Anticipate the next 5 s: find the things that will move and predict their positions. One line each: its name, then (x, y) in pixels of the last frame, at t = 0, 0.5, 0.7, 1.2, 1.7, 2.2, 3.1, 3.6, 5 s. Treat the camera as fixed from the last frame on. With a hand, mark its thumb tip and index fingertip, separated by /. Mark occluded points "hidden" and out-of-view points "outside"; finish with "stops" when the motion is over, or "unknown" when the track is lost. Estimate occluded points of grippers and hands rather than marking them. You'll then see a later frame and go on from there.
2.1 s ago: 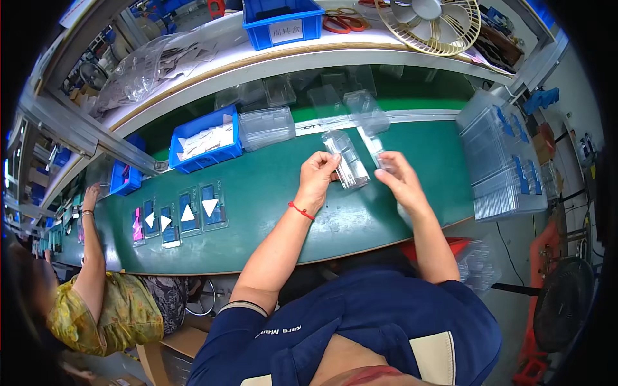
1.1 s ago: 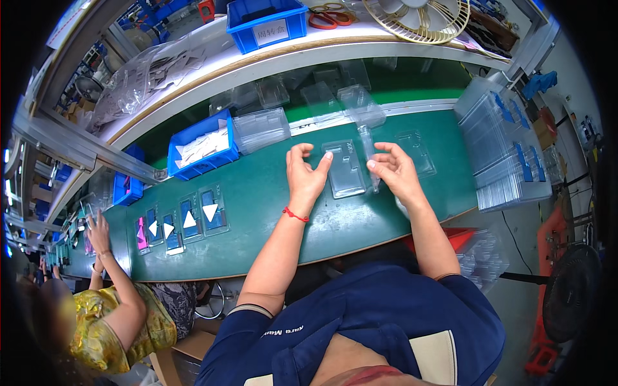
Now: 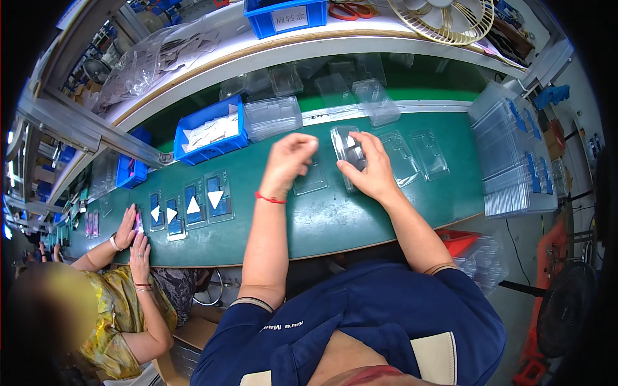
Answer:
clear plastic tray: (430, 154) (430, 154) (430, 154) (426, 154) (421, 167) stops
clear plastic tray: (349, 154) (351, 150) (355, 156) (356, 167) stops
clear plastic tray: (309, 176) (309, 176) (309, 176) (310, 158) (322, 177) stops
clear plastic tray: (349, 154) (338, 150) (315, 116) (328, 107) stops
left hand: (315, 143)/(315, 143) (327, 144)/(327, 146) (301, 112)/(305, 114) (364, 195)/(349, 162) (355, 201)/(350, 181) (345, 195)/(345, 185) (344, 193)/(344, 189) (344, 192)/(344, 188) (365, 186)/(364, 181)
right hand: (342, 164)/(355, 134) (352, 156)/(359, 132) (346, 173)/(360, 145) (398, 168)/(417, 142) (543, 156)/(548, 162) (536, 157)/(545, 167) (520, 155)/(532, 163) (523, 112)/(535, 116) (511, 76)/(518, 63)

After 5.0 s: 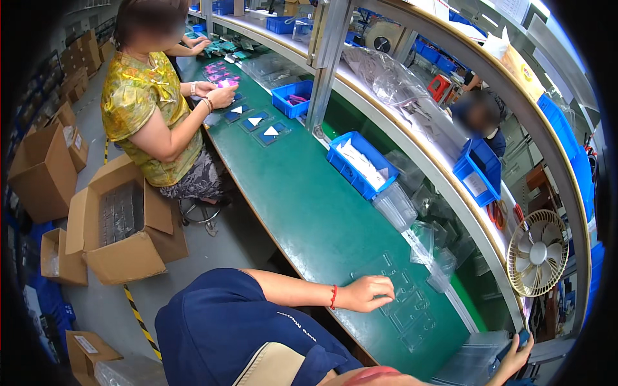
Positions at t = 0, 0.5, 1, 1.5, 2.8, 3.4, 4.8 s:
blue L-shaped piece: (522, 341) (393, 290) (387, 268) (374, 246) stops
blue L-shaped piece: (522, 341) (371, 292) (341, 264) (355, 266) (370, 265) stops
blue L-shaped piece: (522, 341) (373, 291) (344, 264) (354, 264) (407, 309) (397, 280) (397, 280)
blue L-shaped piece: (522, 341) (370, 293) (341, 264) (348, 263) (377, 292) (399, 306) (403, 299)
left hand: (388, 301)/(391, 298) (371, 305)/(383, 294) (343, 273)/(352, 261) (352, 275)/(360, 267) (376, 307)/(386, 288) (388, 317)/(406, 289) (359, 169)/(361, 163)
right hand: (519, 337)/(531, 333) (385, 289)/(387, 280) (384, 260)/(396, 259) (367, 277)/(376, 271) (409, 297)/(420, 291) (395, 307)/(395, 310) (392, 302)/(407, 301)

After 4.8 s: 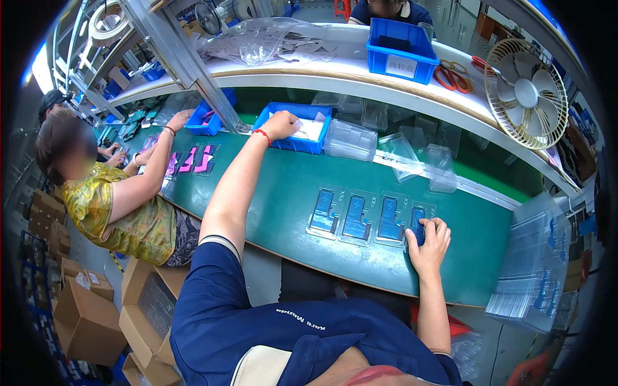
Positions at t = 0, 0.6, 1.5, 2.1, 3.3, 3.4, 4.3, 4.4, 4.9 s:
clear plastic tray: (419, 224) (419, 224) (419, 224) (419, 224) (400, 221) (378, 212) (290, 187) stops
clear plastic tray: (391, 218) (391, 218) (391, 218) (391, 218) (374, 215) (349, 206) (262, 176) stops
clear plastic tray: (357, 217) (357, 217) (357, 217) (357, 217) (344, 207) (320, 201) (239, 176) stops
clear plastic tray: (325, 210) (325, 210) (325, 210) (325, 210) (311, 205) (290, 197) (217, 173) stops
blue L-shaped piece: (323, 209) (323, 209) (323, 209) (323, 209) (311, 199) (290, 191) (288, 183) stops
blue L-shaped piece: (355, 216) (355, 216) (355, 216) (355, 216) (340, 203) (317, 196) (261, 173) stops
blue L-shaped piece: (389, 218) (389, 218) (389, 218) (389, 218) (372, 210) (348, 202) (239, 173) stops
blue L-shaped piece: (417, 224) (417, 228) (417, 228) (417, 228) (398, 216) (375, 208) (217, 171) stops
white triangular piece: hidden (329, 177) (313, 209) (358, 213) (402, 226) (378, 218) (289, 190) stops
white triangular piece: hidden (329, 177) (313, 209) (342, 213) (371, 215) (347, 206) (260, 176) stops
white triangular piece: hidden (329, 177) (312, 210) (340, 214) (346, 213) (321, 204) (237, 175) stops
white triangular piece: hidden (329, 177) (311, 210) (335, 215) (307, 204) (285, 196) (216, 175) stops
large clear plastic tray: hidden hidden hidden hidden hidden hidden (542, 296) (544, 295) (561, 329)
left hand: (299, 132)/(299, 124) (332, 179)/(333, 175) (318, 212)/(322, 210) (341, 217)/(344, 217) (349, 224)/(339, 201) (327, 215)/(317, 193) (392, 250)/(403, 241) (397, 254)/(407, 246) (393, 243)/(402, 236)
right hand: (409, 232)/(424, 222) (362, 204)/(373, 192) (323, 208)/(327, 202) (355, 213)/(357, 210) (376, 249)/(387, 211) (352, 240)/(362, 203) (533, 266)/(545, 263) (533, 270)/(544, 265) (542, 335)/(547, 341)

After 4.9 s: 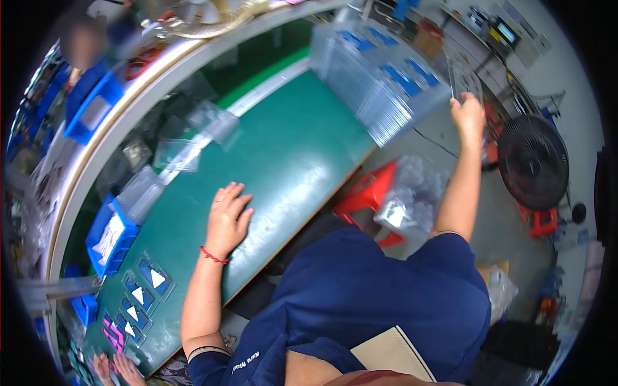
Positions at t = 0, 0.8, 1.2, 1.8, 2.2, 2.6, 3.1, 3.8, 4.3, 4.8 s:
large clear plastic tray: (464, 79) (410, 191) hidden hidden hidden hidden hidden hidden hidden hidden
stack of clear trays: (214, 123) (214, 123) (214, 123) (218, 106) (218, 108) (217, 107) (223, 114) stops
clear plastic tray: hidden hidden hidden hidden hidden hidden (209, 173) (277, 135) (277, 135) (255, 103)
clear plastic tray: hidden hidden hidden hidden hidden hidden (223, 166) (240, 176) (268, 167) (268, 167)
clear plastic tray: hidden hidden hidden hidden hidden hidden (219, 168) (237, 177) (244, 194) (244, 194)
clear plastic tray: hidden hidden hidden hidden hidden hidden (200, 177) (220, 186) (213, 193) (207, 200)
left hand: (250, 210)/(248, 197) (253, 211)/(251, 198) (251, 179)/(249, 175) (241, 183)/(241, 182) (238, 185)/(238, 182) unknown
right hand: (452, 101)/(462, 98) (382, 194)/(387, 189) (229, 143)/(235, 107) (221, 120)/(232, 90) (221, 126)/(232, 99) (223, 127)/(231, 102) (230, 185)/(231, 154) (245, 186)/(247, 155) (231, 155)/(237, 124) (266, 118)/(270, 93)

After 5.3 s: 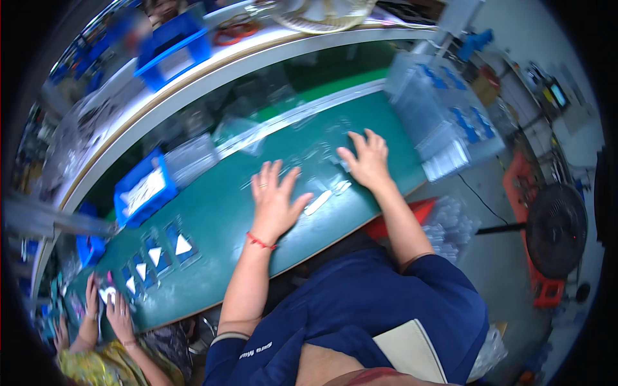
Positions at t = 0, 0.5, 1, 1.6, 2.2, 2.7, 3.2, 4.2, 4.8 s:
clear plastic tray: (263, 188) (257, 212) stops
blue L-shaped piece: hidden hidden hidden hidden (449, 77) (433, 75) (431, 73) (257, 199) (248, 210)
blue L-shaped piece: hidden hidden hidden hidden (449, 76) (433, 75) (431, 73) (228, 247) (287, 188)
blue L-shaped piece: hidden hidden hidden hidden (449, 76) (433, 75) (431, 73) (240, 237) (256, 221)
blue L-shaped piece: hidden hidden hidden hidden (449, 77) (433, 76) (431, 73) (235, 242) (253, 225)
left hand: (307, 197)/(296, 170) (288, 182)/(280, 171) (277, 179)/(273, 173) (271, 175)/(269, 172) (261, 172)/(259, 168) (263, 172)/(261, 169) (264, 171)/(263, 168) (252, 240)/(243, 219) (269, 224)/(254, 203)
right hand: (344, 150)/(358, 131) (474, 111)/(483, 114) (460, 114)/(470, 114) (452, 76)/(465, 75) (441, 72)/(456, 67) (424, 73)/(439, 67) (421, 72)/(434, 67) (250, 190)/(248, 174) (287, 180)/(280, 163)

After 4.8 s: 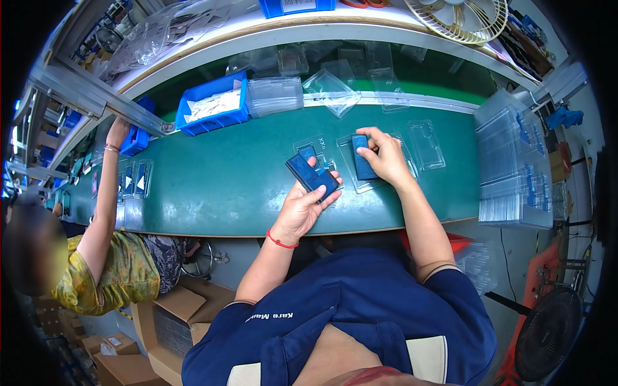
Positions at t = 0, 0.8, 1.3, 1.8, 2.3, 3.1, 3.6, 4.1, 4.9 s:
clear plastic tray: (426, 145) (426, 145) (426, 145) (426, 145) (414, 146) (357, 152) stops
clear plastic tray: (360, 162) (360, 162) (360, 162) (360, 162) (352, 158) (282, 169) stops
clear plastic tray: (313, 159) (313, 159) (313, 159) (313, 159) (311, 166) (235, 167) stops
blue L-shaped piece: (308, 156) (308, 156) (308, 156) (308, 156) (308, 165) (227, 169) stops
blue L-shaped piece: (363, 157) (372, 160) (372, 160) (372, 160) (353, 157) (278, 170) stops
blue L-shaped piece: (311, 177) (384, 159) (415, 148) (358, 164) (294, 183) stops
blue L-shaped piece: (309, 179) (370, 173) (346, 152) (389, 158) (412, 145) (354, 153) stops
bunch of white triangular pieces: hidden hidden hidden hidden hidden hidden (231, 101) (251, 120) (239, 183)
left hand: (325, 185)/(318, 159) (369, 185)/(371, 167) (352, 174)/(356, 162) (386, 191)/(394, 178) (367, 182)/(359, 155) (232, 103)/(227, 95) (235, 100)/(230, 97) (240, 121)/(240, 114) (245, 178)/(245, 173)
right hand: (357, 153)/(357, 135) (377, 160)/(376, 150) (406, 158)/(409, 138) (391, 160)/(392, 159) (411, 156)/(419, 137) (327, 212)/(330, 198) (394, 201)/(396, 197) (283, 137)/(289, 123) (243, 167)/(249, 159)

